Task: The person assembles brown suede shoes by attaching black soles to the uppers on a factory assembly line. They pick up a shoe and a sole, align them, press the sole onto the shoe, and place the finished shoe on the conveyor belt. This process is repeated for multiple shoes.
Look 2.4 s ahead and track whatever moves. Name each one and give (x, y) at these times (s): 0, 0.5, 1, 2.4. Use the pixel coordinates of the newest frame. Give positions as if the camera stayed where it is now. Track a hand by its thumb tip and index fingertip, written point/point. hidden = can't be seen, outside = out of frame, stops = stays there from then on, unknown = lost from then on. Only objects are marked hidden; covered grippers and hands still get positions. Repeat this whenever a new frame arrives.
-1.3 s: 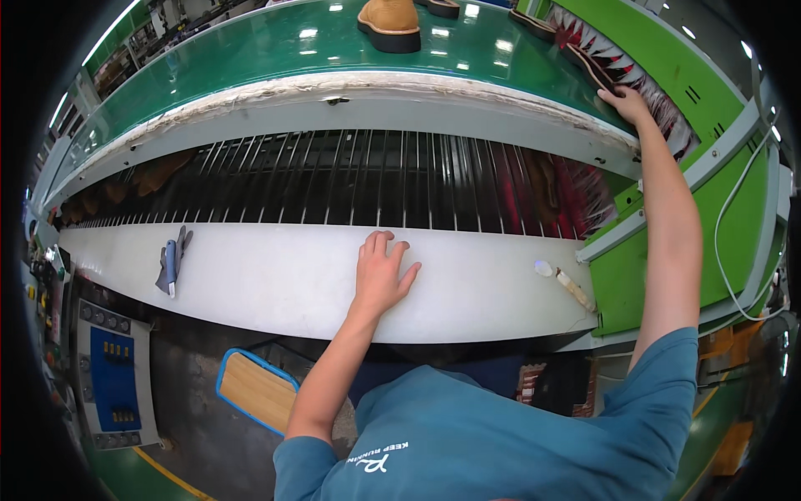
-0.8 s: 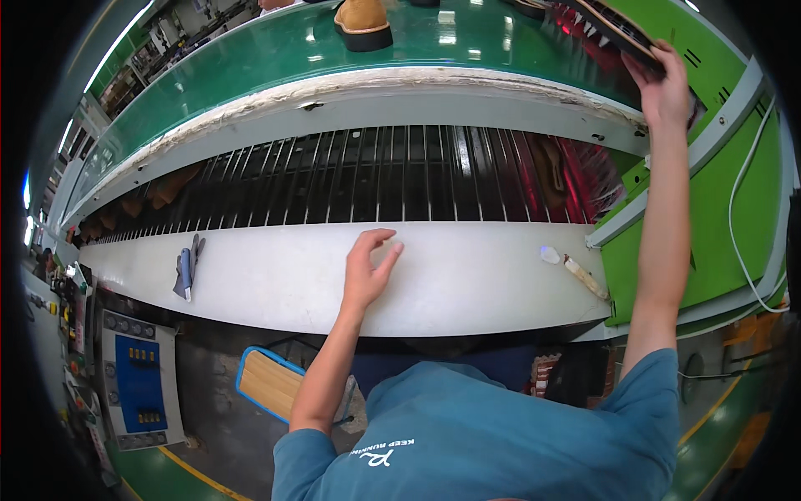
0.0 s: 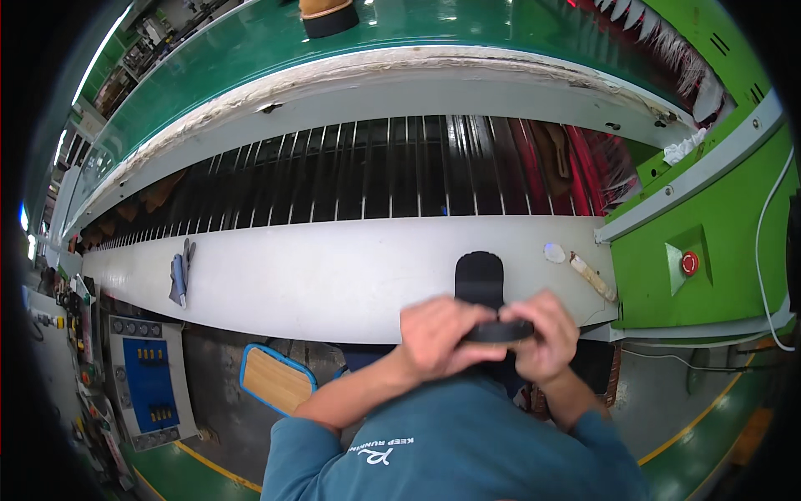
black shoe sole with tan rim: (491, 313) (474, 259) (401, 262) (427, 248)
brown suede shoe upper: (552, 158) (552, 158) (531, 146) (532, 244)
left hand: (502, 347)/(487, 310) (474, 199)/(467, 189) (376, 203)/(377, 206) (410, 193)/(415, 169)
right hand: (499, 336)/(512, 300) (531, 199)/(552, 163) (518, 159)/(539, 128) (512, 307)/(552, 258)

